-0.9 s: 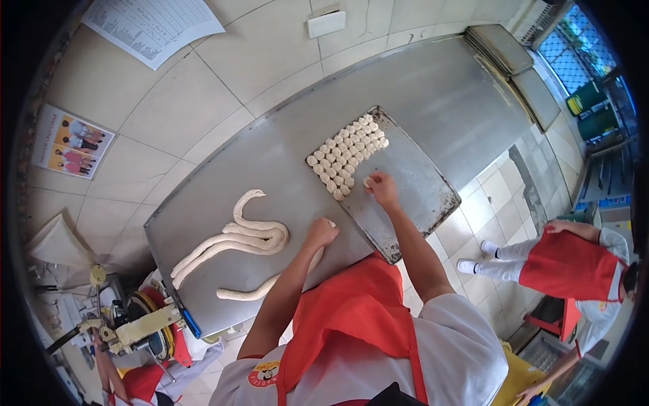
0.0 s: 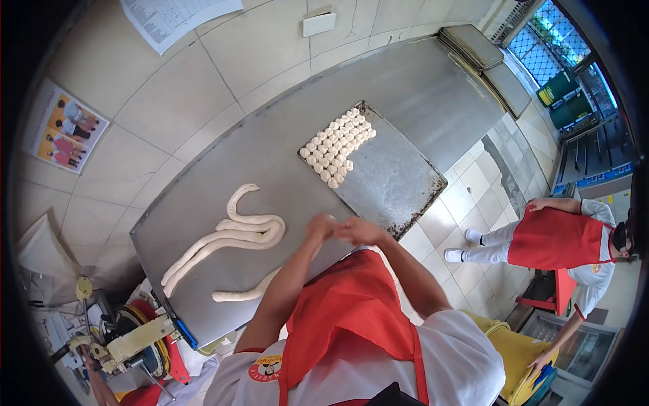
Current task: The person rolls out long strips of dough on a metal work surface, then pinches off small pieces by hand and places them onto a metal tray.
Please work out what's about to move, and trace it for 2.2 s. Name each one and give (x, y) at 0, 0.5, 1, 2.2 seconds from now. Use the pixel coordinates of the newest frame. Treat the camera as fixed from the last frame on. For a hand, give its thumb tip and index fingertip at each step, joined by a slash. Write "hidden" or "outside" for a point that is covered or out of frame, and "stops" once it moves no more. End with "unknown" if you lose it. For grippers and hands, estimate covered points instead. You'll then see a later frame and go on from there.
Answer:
left hand: (332, 228)/(328, 227) (330, 226)/(325, 222) (332, 227)/(328, 225) (329, 225)/(320, 212)
right hand: (339, 225)/(344, 229) (348, 160)/(350, 161) (326, 212)/(326, 211) (318, 214)/(320, 213)

